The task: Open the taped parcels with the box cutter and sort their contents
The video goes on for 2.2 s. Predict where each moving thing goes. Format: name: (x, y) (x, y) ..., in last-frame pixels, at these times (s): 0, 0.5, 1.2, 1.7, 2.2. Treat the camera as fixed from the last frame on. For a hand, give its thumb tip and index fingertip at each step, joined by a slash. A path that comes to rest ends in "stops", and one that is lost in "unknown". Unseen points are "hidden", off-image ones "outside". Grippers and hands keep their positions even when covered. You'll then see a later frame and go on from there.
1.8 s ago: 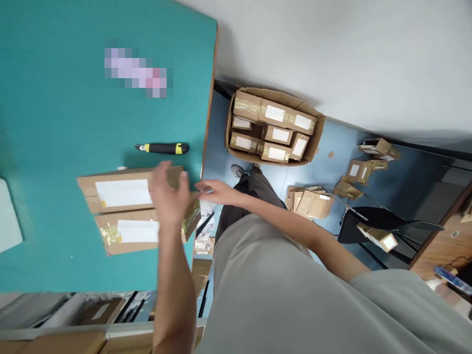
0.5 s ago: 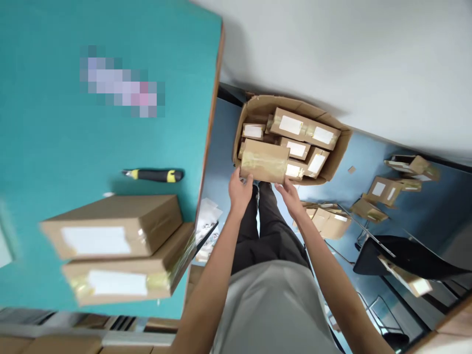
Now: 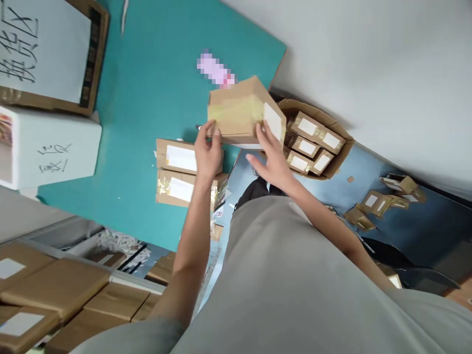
cardboard parcel with wide yellow tape: (245, 114) (189, 120) stops
left hand: (223, 129)/(214, 117) (178, 146)/(174, 137) (282, 165)/(282, 164) (288, 162)/(288, 158) (281, 169)/(278, 161)
right hand: (245, 156)/(251, 122) (213, 187)/(210, 181) (308, 178)/(306, 178) unknown

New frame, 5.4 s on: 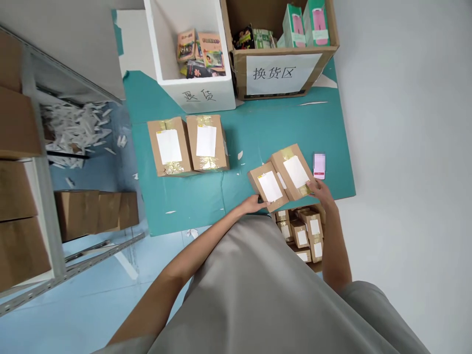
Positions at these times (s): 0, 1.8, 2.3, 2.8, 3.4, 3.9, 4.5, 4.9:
cardboard parcel with several white labels and crinkled tape: (170, 147) (159, 136) (171, 190) (187, 208) (211, 208) (218, 207) (213, 208) (199, 208)
narrow cardboard parcel with a white label: (268, 186) (231, 129) stops
cardboard parcel with wide yellow tape: (294, 172) (257, 121) stops
left hand: (274, 204)/(269, 198) (199, 158)/(177, 143) (188, 213)/(182, 195) (183, 226)/(171, 210) (198, 214)/(201, 209) (201, 215)/(203, 212) (207, 216)/(207, 208) (189, 212)/(195, 209)

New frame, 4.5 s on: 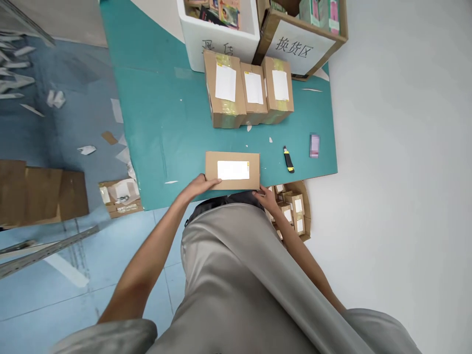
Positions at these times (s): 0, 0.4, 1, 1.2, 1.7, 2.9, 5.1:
left hand: (224, 181)/(215, 178) (209, 173)/(204, 177) (204, 182)/(200, 171) (200, 185)/(199, 169) (210, 181)/(208, 176) (207, 172)/(205, 172) (222, 172)/(215, 169)
right hand: (250, 191)/(250, 184) (251, 189)/(251, 181) (257, 181)/(254, 173) (251, 191)/(249, 179) (251, 183)/(248, 181) (258, 173)/(257, 173) (256, 176)/(256, 174)

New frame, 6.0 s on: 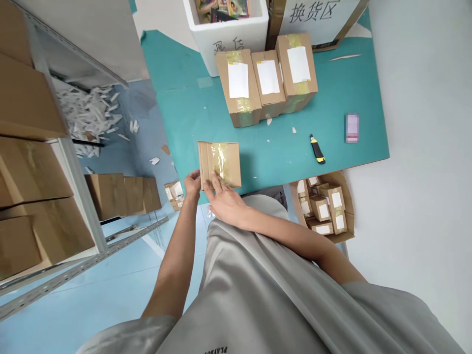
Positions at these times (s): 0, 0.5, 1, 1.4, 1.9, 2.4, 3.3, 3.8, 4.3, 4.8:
cardboard parcel with several white labels and crinkled tape: (220, 164) (249, 164) (251, 159) (256, 158) (275, 160) (251, 161) (261, 150) (265, 142) stops
yellow-taped parcel with a slanted label: (239, 87) (239, 87) (239, 87) (239, 87) (239, 87) (239, 87) (239, 87) (235, 83) (257, 80) (256, 74)
narrow cardboard parcel with a white label: (268, 82) (268, 82) (268, 82) (268, 82) (268, 82) (268, 82) (268, 82) (269, 77) (289, 72) (288, 68)
cardboard parcel with wide yellow tape: (297, 71) (297, 71) (297, 71) (297, 71) (297, 71) (297, 71) (297, 71) (298, 66) (319, 63) (317, 56)
right hand: (209, 204)/(200, 181) (266, 170)/(274, 159) (277, 152)/(277, 154) (280, 162)/(283, 165) (299, 160)/(299, 160) (274, 159)/(276, 155) (277, 155)/(280, 154) (289, 97)/(296, 95) (310, 95)/(314, 94) (308, 157)/(310, 151)

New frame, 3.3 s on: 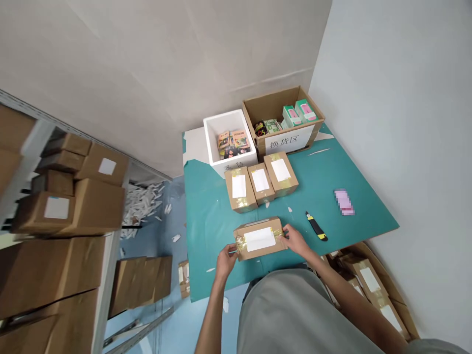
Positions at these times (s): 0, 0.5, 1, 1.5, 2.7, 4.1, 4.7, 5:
cardboard parcel with several white labels and crinkled tape: (260, 239) (264, 231) (264, 231) (266, 230) (263, 243) stops
yellow-taped parcel with a slanted label: (240, 189) (240, 188) (255, 182) (257, 178) stops
narrow cardboard parcel with a white label: (260, 183) (263, 181) (277, 174) stops
cardboard parcel with wide yellow tape: (281, 173) (283, 171) (298, 166) (296, 162) stops
black and yellow box cutter: (316, 227) (316, 227) (316, 227) (314, 226) hidden (247, 250) (248, 250) (277, 240)
left hand: (240, 251)/(239, 247) (241, 202)/(231, 197) (255, 195)/(244, 190) (257, 223)/(241, 215) (253, 252)/(254, 236) (254, 252)/(253, 235) (254, 251)/(252, 235) (252, 250)/(249, 235)
right hand: (279, 237)/(282, 235) (282, 187)/(289, 182) (299, 182)/(304, 178) (313, 232)/(315, 224) unknown

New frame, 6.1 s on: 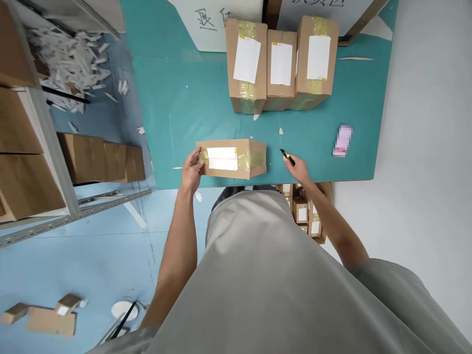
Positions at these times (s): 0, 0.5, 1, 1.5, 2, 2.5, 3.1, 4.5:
cardboard parcel with several white labels and crinkled tape: (231, 158) (243, 154) (250, 153) stops
black and yellow box cutter: (288, 157) (279, 161) (260, 162) (241, 163) (235, 159) (237, 172) (234, 172) (278, 169)
left hand: (206, 158)/(202, 146) (221, 158)/(210, 147) (227, 139)/(229, 132) (239, 143)/(236, 133) (239, 143)/(236, 133) (237, 142)/(234, 132) (236, 144)/(232, 134) (272, 152)/(274, 145)
right hand: (282, 158)/(281, 161) (263, 159)/(269, 160) unknown

